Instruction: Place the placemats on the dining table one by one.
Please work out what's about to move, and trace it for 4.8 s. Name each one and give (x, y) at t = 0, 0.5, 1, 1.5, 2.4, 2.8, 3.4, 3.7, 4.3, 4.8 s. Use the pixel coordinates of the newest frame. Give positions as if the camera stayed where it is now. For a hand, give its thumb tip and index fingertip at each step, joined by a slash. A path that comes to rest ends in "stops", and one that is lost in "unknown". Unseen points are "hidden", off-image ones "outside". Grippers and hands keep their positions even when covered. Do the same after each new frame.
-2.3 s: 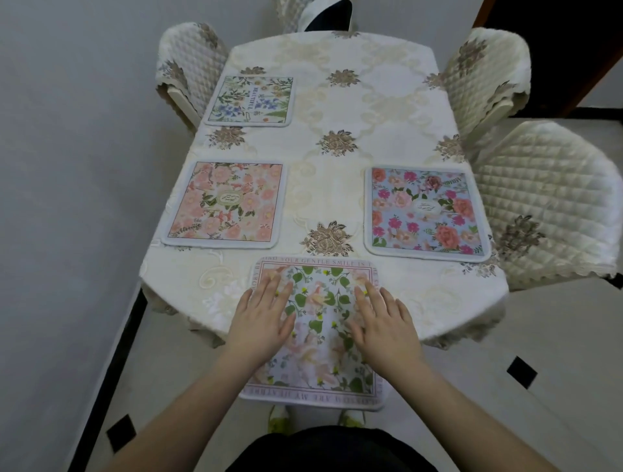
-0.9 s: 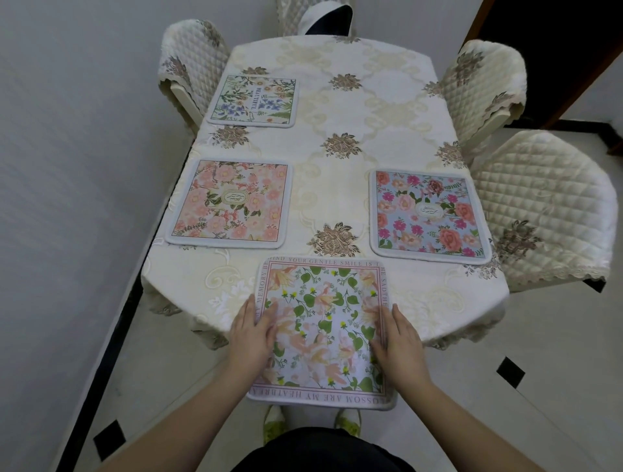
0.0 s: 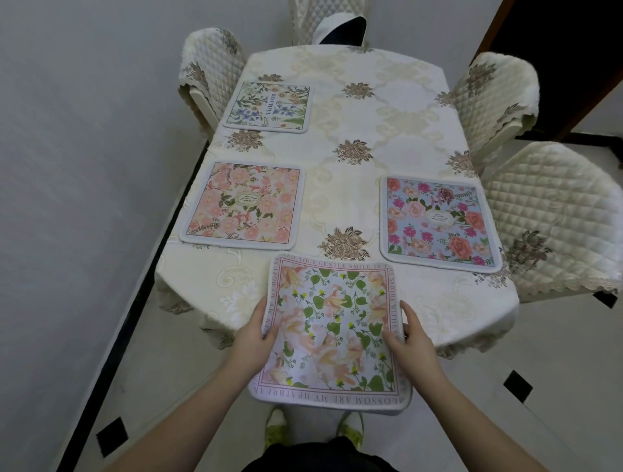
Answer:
pink-bordered placemat with peach flowers and green leaves: (332, 326) (323, 292) (342, 255) (432, 262) outside hidden outside outside outside outside
left hand: (281, 319)/(272, 292) (251, 280)/(246, 251) (259, 224)/(262, 191) (338, 200)/(348, 165) outside outside outside outside outside outside
right hand: (382, 327)/(398, 299) (389, 301)/(406, 274) (427, 287)/(454, 258) (558, 335)/(601, 297) unknown

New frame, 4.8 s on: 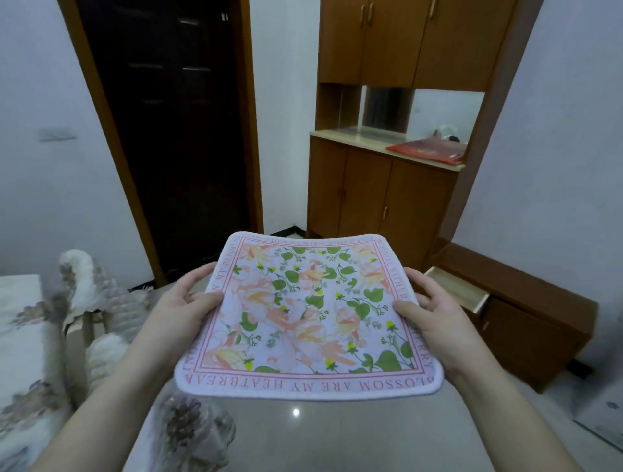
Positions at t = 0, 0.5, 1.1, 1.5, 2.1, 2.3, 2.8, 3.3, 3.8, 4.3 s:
pink-bordered placemat with peach flowers and green leaves: (309, 306) (283, 256) (289, 217) (236, 209) (191, 198) (198, 192) (196, 182) (150, 182) (109, 178) (111, 175)
left hand: (223, 291)/(224, 263) (217, 250)/(217, 231) (234, 218)/(230, 204) (181, 215)/(177, 199) (142, 200)/(135, 190) (154, 195)/(149, 185) (158, 186)/(151, 177) (111, 190)/(102, 181) (67, 186)/(61, 174) (77, 182)/(67, 174)
right hand: (393, 298)/(402, 267) (342, 249)/(347, 228) (331, 206)/(331, 191) (276, 196)/(274, 183) (226, 185)/(224, 175) (228, 181)/(227, 173) (222, 173)/(219, 166) (177, 171)/(174, 163) (138, 169)/(135, 162) (134, 166)/(129, 161)

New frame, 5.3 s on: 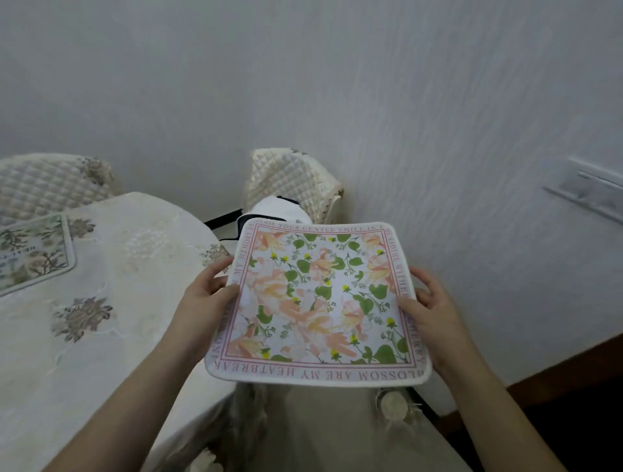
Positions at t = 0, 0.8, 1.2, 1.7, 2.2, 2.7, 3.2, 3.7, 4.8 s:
pink-bordered placemat with peach flowers and green leaves: (319, 295) (261, 230) (218, 240) (108, 300) outside outside outside (14, 440) (17, 437)
left hand: (235, 284)/(239, 256) (191, 247)/(184, 225) (148, 279)/(128, 261) (5, 385)/outside outside outside outside outside (83, 427)/(52, 443)
right hand: (392, 296)/(404, 267) (312, 214)/(310, 196) (262, 210)/(256, 195) (160, 246)/(145, 228) (60, 298)/(32, 284) (23, 325)/outside (9, 355)/outside (21, 365)/(5, 371) (69, 414)/(42, 433)

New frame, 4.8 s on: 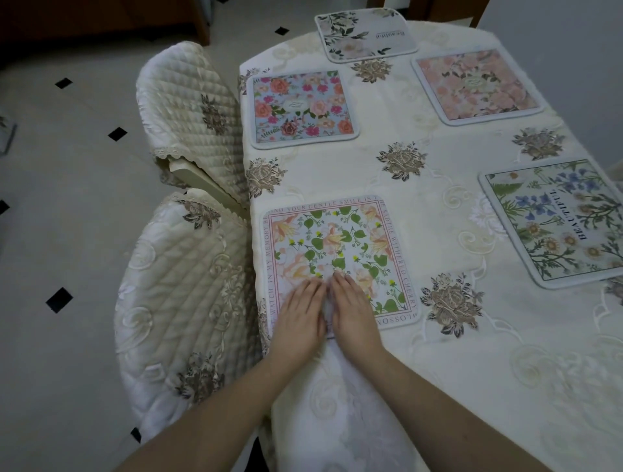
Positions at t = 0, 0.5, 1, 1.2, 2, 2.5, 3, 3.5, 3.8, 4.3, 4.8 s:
left hand: (320, 314)/(321, 288) (320, 319)/(313, 288) (295, 323)/(285, 298) (297, 317)/(290, 304) (313, 277)/(304, 249) (287, 253)/(274, 226) (306, 224)/(304, 204) (306, 223)/(301, 198) (306, 224)/(300, 198) (307, 235)/(296, 213) (302, 322)/(300, 306)
right hand: (335, 303)/(332, 280) (373, 299)/(377, 273) (400, 297)/(402, 268) (385, 291)/(391, 269) (340, 262)/(346, 235) (365, 247)/(374, 225) (310, 224)/(310, 208) (347, 214)/(359, 192) (373, 222)/(388, 203) (355, 293)/(362, 269) (345, 321)/(351, 287)

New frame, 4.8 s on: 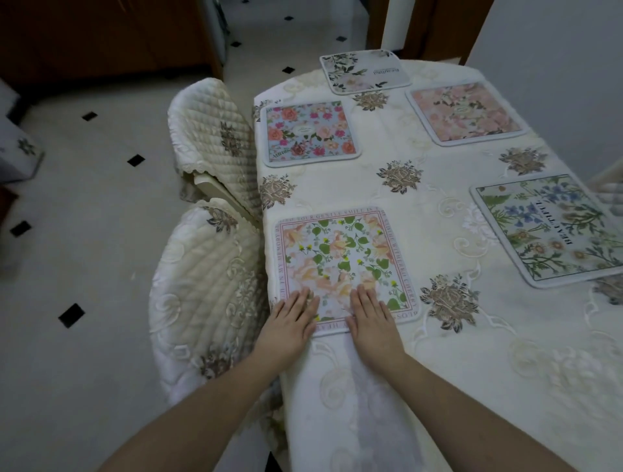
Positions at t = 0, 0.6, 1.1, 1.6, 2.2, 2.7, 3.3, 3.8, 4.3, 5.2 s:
left hand: (311, 317)/(310, 305) (308, 395)/(304, 353) (221, 449)/(255, 349) (154, 423)/(167, 354) outside outside outside outside outside outside
right hand: (351, 315)/(356, 287) (335, 359)/(347, 334) (293, 406)/(322, 361) (261, 446)/(293, 362) outside outside outside outside outside outside

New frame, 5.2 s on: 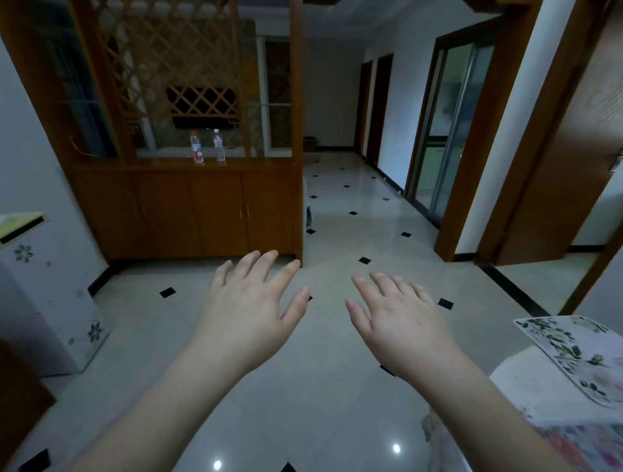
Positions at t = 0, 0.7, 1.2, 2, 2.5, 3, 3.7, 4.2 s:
left hand: (308, 288)/(301, 249) (271, 223)/(277, 214) (324, 207)/(330, 202) (446, 197)/(450, 194) (456, 186)/(463, 180) (489, 181)/(502, 182) (596, 203)/(615, 209) outside
right hand: (348, 292)/(352, 268) (291, 233)/(304, 232) (341, 222)/(352, 224) (461, 214)/(471, 221) (460, 188)/(472, 192) (497, 196)/(508, 204) (603, 225)/(617, 233) outside

